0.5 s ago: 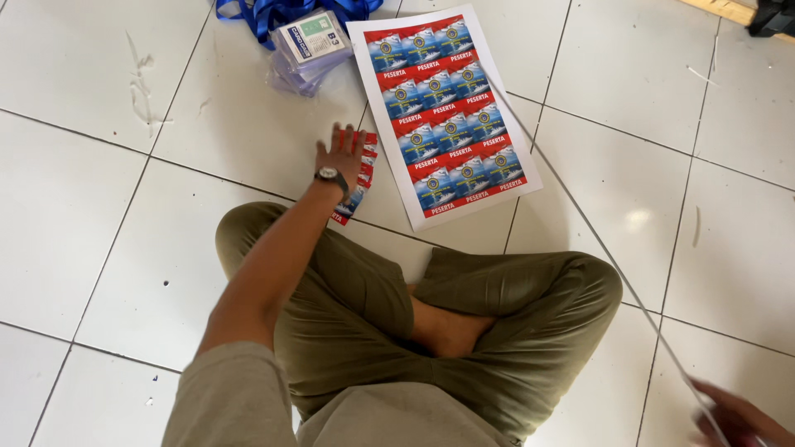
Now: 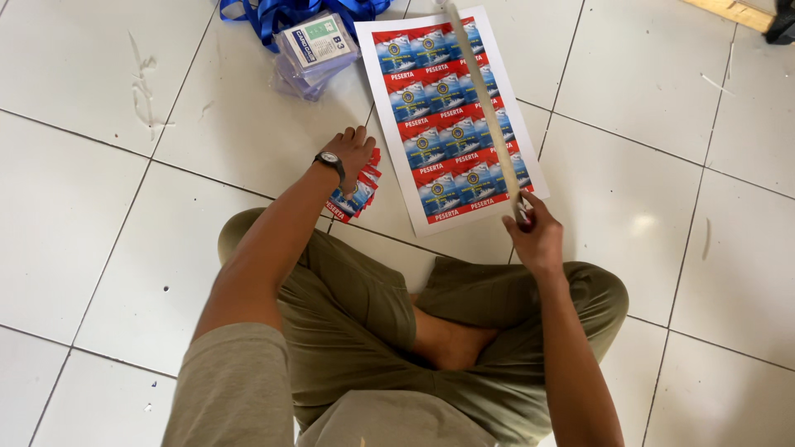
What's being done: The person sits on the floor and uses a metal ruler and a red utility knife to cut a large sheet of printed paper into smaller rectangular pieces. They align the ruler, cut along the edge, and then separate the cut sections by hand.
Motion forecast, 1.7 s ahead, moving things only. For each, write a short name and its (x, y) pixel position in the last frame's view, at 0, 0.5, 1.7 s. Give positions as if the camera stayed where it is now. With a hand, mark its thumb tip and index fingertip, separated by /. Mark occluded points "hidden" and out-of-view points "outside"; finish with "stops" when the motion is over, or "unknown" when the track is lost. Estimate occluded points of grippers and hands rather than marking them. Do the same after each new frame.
stack of cut red and blue cards: (356, 189) (389, 171) (499, 117)
red utility knife: (524, 216) (472, 207) (519, 133)
left hand: (347, 201)/(364, 152) (383, 174)/(387, 158) (429, 190)/(432, 139)
right hand: (506, 220)/(523, 194) (459, 202)/(468, 175) (504, 133)/(516, 127)

